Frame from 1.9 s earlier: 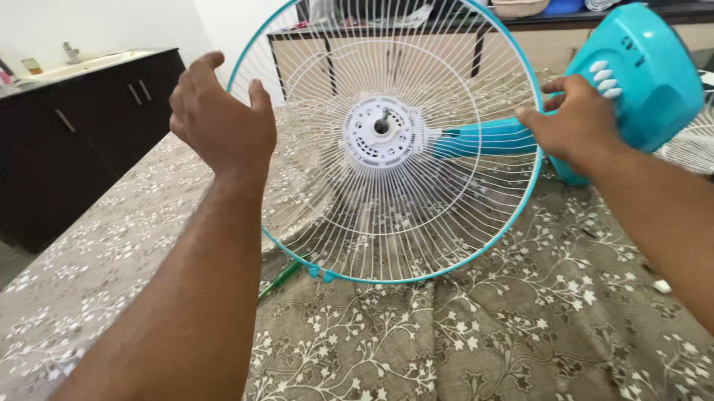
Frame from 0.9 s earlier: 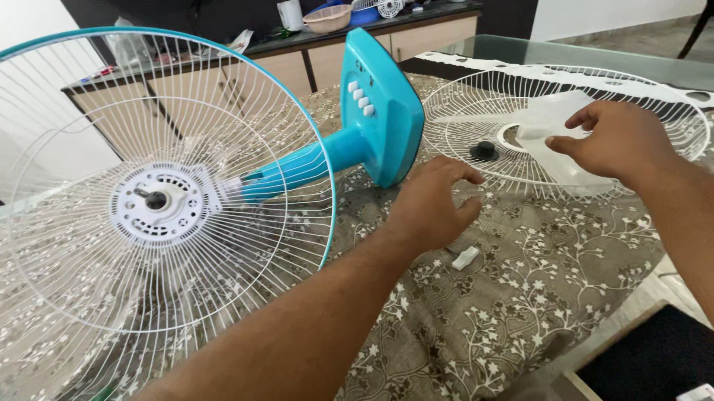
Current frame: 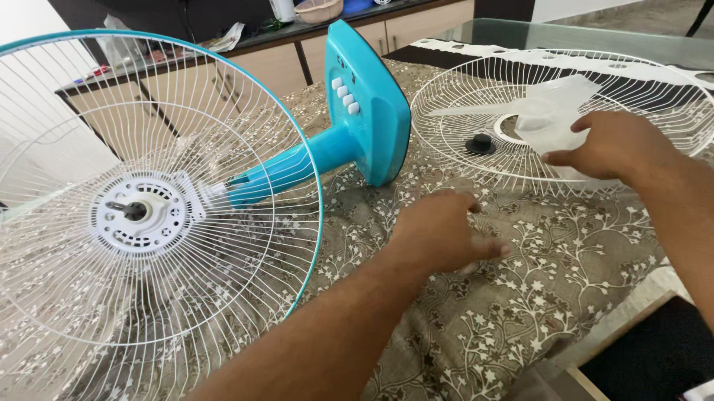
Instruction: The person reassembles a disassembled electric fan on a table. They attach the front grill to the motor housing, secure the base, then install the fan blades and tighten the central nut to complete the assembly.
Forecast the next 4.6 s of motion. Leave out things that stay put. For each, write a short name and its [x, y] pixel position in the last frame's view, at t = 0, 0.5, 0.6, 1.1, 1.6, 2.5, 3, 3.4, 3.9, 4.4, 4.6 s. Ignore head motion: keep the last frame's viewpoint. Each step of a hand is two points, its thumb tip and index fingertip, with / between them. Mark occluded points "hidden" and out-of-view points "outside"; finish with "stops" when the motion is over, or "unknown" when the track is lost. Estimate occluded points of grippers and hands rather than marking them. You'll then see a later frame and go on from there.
teal table fan with rear grill: [225, 194] [225, 194] [225, 194] [225, 194] [225, 194] [227, 190] [224, 190] [209, 194] [209, 194] [210, 194] [234, 182]
white wing knob screw: hidden hidden hidden [364, 216] hidden hidden hidden [331, 152] [434, 98] hidden hidden
left hand: [500, 255]/[470, 214] [453, 220]/[451, 205] [440, 195]/[435, 184] [350, 193]/[350, 183] [99, 246]/[71, 237] outside/[28, 330] outside/[24, 330] [18, 338]/outside [72, 376]/outside [155, 357]/[174, 351] [159, 355]/[174, 349]
right hand: [544, 161]/[581, 129] [492, 128]/[506, 130] [455, 136]/[464, 151] [362, 161]/[345, 201] [351, 156]/[343, 168] [319, 154]/[320, 177] [311, 167]/[314, 183] [314, 160]/[337, 133] [406, 113]/[431, 89] [367, 109]/[393, 79] [359, 77]/[392, 56]

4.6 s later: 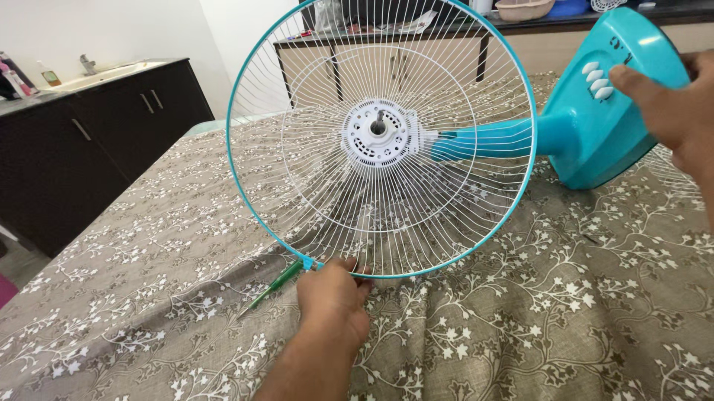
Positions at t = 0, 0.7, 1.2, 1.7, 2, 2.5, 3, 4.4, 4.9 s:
teal table fan with rear grill: [434, 144] [420, 127] [381, 135] [378, 147] [387, 159] [350, 175] [321, 184] [312, 199] [337, 137]
white wing knob screw: hidden hidden hidden [575, 77] [567, 121] [589, 186] hidden hidden hidden
left hand: [343, 257]/[348, 259] [279, 202]/[286, 210] [280, 199]/[260, 215] [406, 203]/[401, 199] [501, 240]/[483, 215] [251, 248]/[287, 217] [114, 263]/[186, 238] [340, 312]/[182, 315] [317, 266]/[174, 248]
right hand: [617, 76]/[665, 63] [588, 67]/[607, 50] [494, 76]/[546, 6] [502, 107]/[530, 53] [490, 149]/[519, 82] [555, 181]/[564, 175] [485, 221]/[495, 212] [315, 179]/[310, 193] [325, 126]/[319, 136]

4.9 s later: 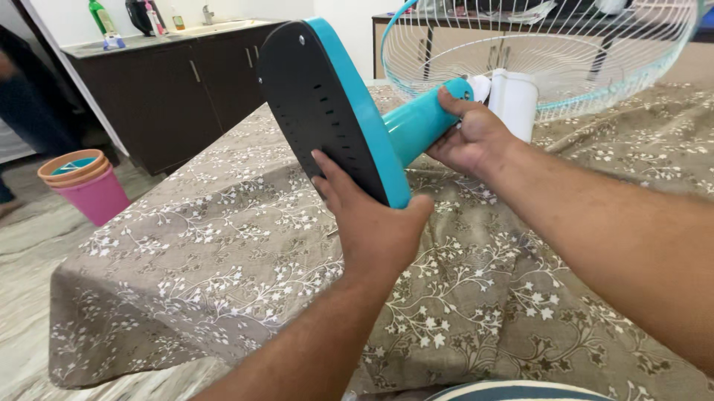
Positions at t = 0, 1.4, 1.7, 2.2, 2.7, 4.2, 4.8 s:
teal table fan with rear grill: [455, 98] [456, 92] [455, 93] [493, 127] [576, 152] [585, 137] [574, 139]
white wing knob screw: hidden outside hidden hidden hidden [605, 168] [588, 157]
left hand: [421, 200]/[309, 156] [357, 135]/[325, 118] [352, 135]/[326, 121] [380, 128]/[352, 103] [458, 155]/[421, 121] [469, 176]/[408, 135] [535, 179]/[530, 115]
right hand: [444, 87]/[432, 98] outside [713, 41]/outside outside outside [590, 167]/[578, 184] [570, 161]/[600, 153]

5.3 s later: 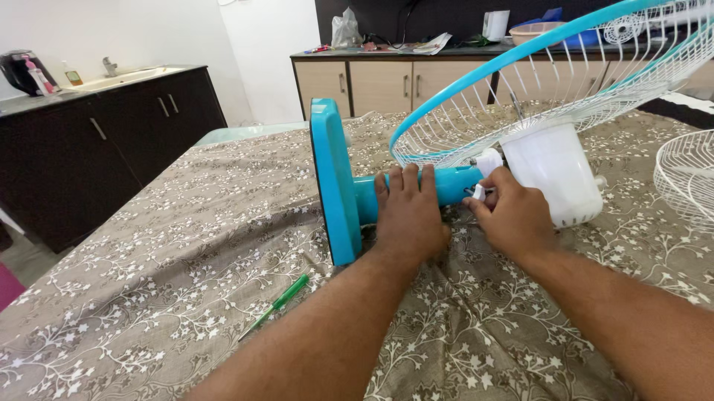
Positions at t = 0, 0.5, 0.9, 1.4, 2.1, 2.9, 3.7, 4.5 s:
left hand: [441, 231]/[423, 167] [417, 210]/[429, 166] [415, 200]/[427, 162] [414, 204]/[425, 163] [413, 207]/[426, 163] [414, 203]/[425, 166] [429, 215]/[427, 172] [426, 206]/[441, 203]
right hand: [467, 203]/[486, 188] [470, 198]/[483, 181] [474, 180]/[485, 186] [485, 175]/[481, 200] [492, 183]/[476, 220] [487, 184]/[471, 211] [488, 184]/[490, 210] [471, 204]/[495, 192]

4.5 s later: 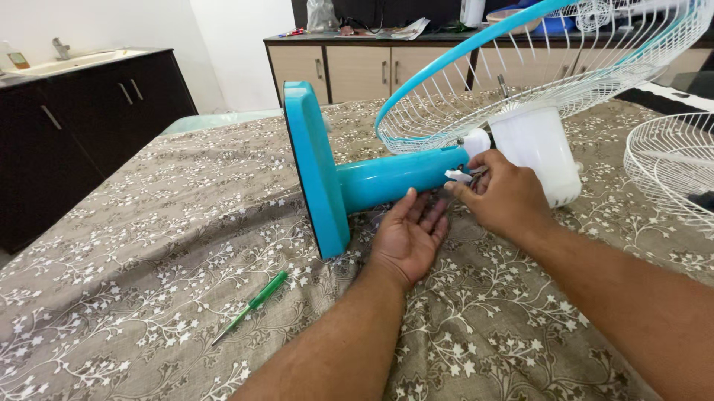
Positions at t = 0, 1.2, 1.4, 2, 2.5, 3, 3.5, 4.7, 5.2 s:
right hand: [453, 187]/[477, 175] [457, 177]/[479, 185] [464, 164]/[467, 182] [465, 167]/[458, 188] [460, 158]/[467, 174] [455, 169]/[471, 170] [455, 169]/[476, 168] [466, 179]/[478, 167] [455, 202]/[454, 173]

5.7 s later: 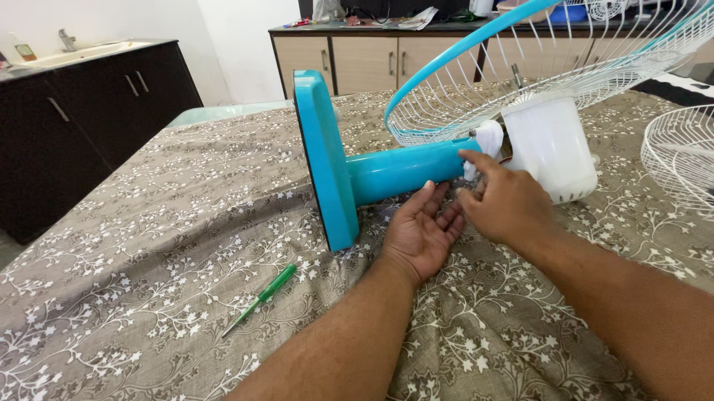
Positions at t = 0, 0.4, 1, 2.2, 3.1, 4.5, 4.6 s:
left hand: [428, 182]/[442, 178] [427, 183]/[442, 179] [427, 183]/[443, 179] [427, 184]/[442, 181] [428, 181]/[443, 178] [366, 205]/[300, 179] [361, 212]/[302, 185]
right hand: [465, 198]/[468, 161] [466, 196]/[468, 163] [468, 193]/[482, 165] [468, 195]/[478, 171] [463, 206]/[468, 173] [462, 173]/[477, 172] [464, 163]/[476, 177]

